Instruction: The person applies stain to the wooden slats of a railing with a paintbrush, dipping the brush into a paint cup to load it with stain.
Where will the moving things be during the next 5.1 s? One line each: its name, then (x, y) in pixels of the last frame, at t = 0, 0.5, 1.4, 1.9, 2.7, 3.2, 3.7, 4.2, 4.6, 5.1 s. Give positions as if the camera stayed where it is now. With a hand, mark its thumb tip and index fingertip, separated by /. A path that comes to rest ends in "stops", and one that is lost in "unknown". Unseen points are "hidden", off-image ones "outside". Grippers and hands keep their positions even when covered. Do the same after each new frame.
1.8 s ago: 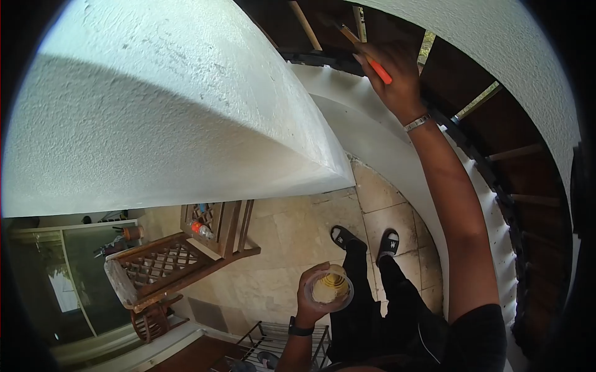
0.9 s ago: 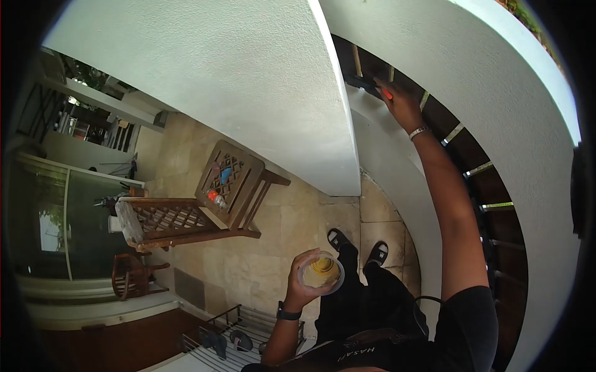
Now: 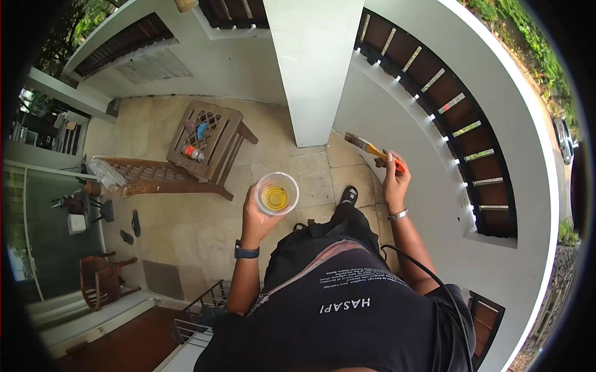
orange-handled paintbrush: (373, 151) (255, 200) (219, 87) (195, 48) (200, 38) (225, 46) (290, 25) (312, 26) (312, 18) (317, 22)
clear plastic stain cup: (277, 194) (239, 203) (204, 93) (196, 55) (191, 46) (206, 45) (235, 24) (214, 40) (201, 50) (204, 57)
left hand: (287, 207)/(266, 178) (252, 214)/(229, 190) unknown
right hand: (389, 156)/(385, 152) (264, 203)/(264, 197) (225, 87)/(225, 83) (199, 48)/(198, 44) (205, 33)/(207, 34) (235, 46)/(231, 47) (289, 36)/(288, 31) (310, 31)/(315, 33) (309, 23)/(314, 24) (314, 26)/(319, 28)

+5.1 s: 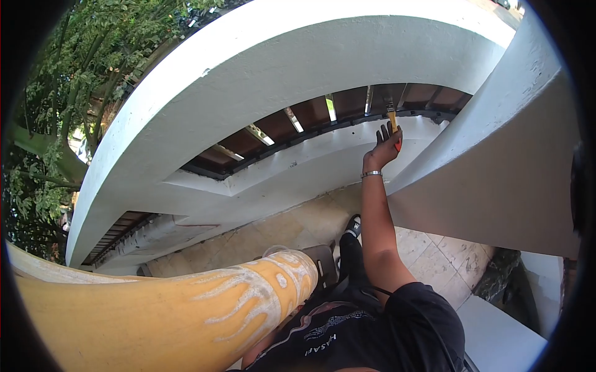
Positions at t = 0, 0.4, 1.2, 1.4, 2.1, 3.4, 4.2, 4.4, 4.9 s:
orange-handled paintbrush: (392, 119) (402, 114) (404, 119) (394, 122) (406, 130) (410, 121) (384, 119) (398, 117) (380, 128)
clear plastic stain cup: (276, 249) (278, 252) (282, 257) (284, 257) (283, 264) (288, 278) (299, 289) (301, 287) (298, 290)
left hand: (294, 273)/(282, 259) (293, 274)/(281, 260) (298, 276)/(284, 262) (300, 276)/(287, 261) (298, 277)/(275, 259) (303, 286)/(282, 267) (314, 295)/(294, 280) (315, 294)/(295, 278) (309, 298)/(294, 280)
right hand: (401, 131)/(397, 126) (409, 127)/(405, 119) (411, 136)/(407, 130) (402, 131)/(397, 127) (407, 138)/(403, 134) (417, 137)/(412, 129) (396, 137)/(390, 127) (409, 134)/(404, 122) (391, 144)/(388, 136)

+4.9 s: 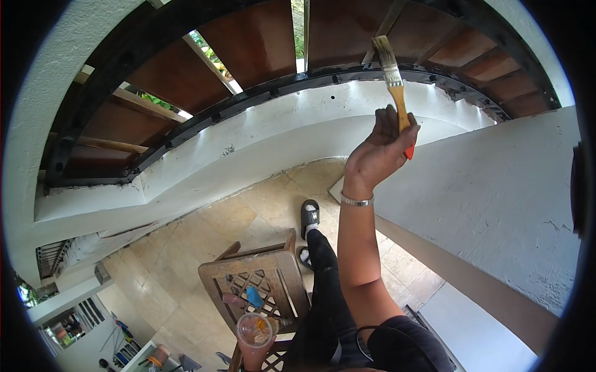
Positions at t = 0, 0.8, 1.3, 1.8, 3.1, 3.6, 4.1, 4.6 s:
orange-handled paintbrush: (397, 95) (402, 86) (402, 110) (360, 148) outside outside outside (391, 162)
clear plastic stain cup: (256, 331) (252, 321) (256, 321) (252, 323) outside outside outside (262, 333)
left hand: (272, 338)/(248, 318) (275, 330)/(244, 307) (282, 329)/(250, 306) (277, 330)/(242, 306) outside outside outside (284, 336)/(248, 322)
right hand: (418, 128)/(406, 110) (423, 118)/(411, 99) (417, 132)/(407, 123) (383, 171)/(371, 160) outside outside outside (394, 183)/(392, 162)

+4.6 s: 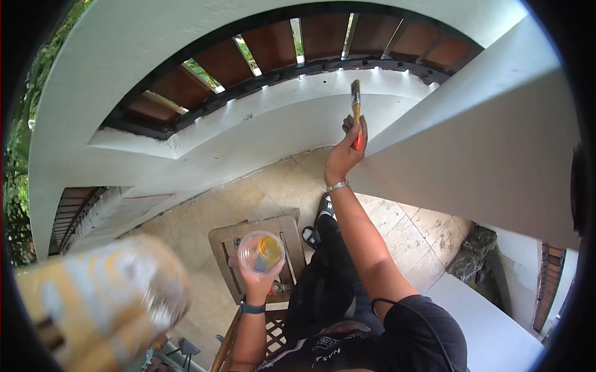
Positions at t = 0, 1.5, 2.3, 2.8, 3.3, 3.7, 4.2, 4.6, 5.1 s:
orange-handled paintbrush: (357, 113) (334, 96) (364, 89) (309, 192) (334, 260) (332, 306) (316, 319) (316, 333) (308, 350)
clear plastic stain cup: (261, 253) (262, 239) (265, 249) (256, 249) (275, 250) (286, 280) (270, 292) (276, 295) (276, 308)
left hand: (279, 261)/(250, 238) (280, 246)/(253, 225) (282, 257)/(258, 234) (272, 258)/(245, 234) (287, 257)/(262, 236) (292, 287)/(264, 265) (284, 301)/(249, 281) (293, 306)/(254, 284) (288, 316)/(255, 298)
right hand: (358, 126)/(359, 116) (333, 104)/(338, 98) (361, 94)/(367, 91) (324, 199)/(320, 191) (354, 262)/(350, 257) (347, 306)/(346, 304) (334, 318)/(331, 320) (341, 338)/(336, 337) (325, 347)/(318, 360)

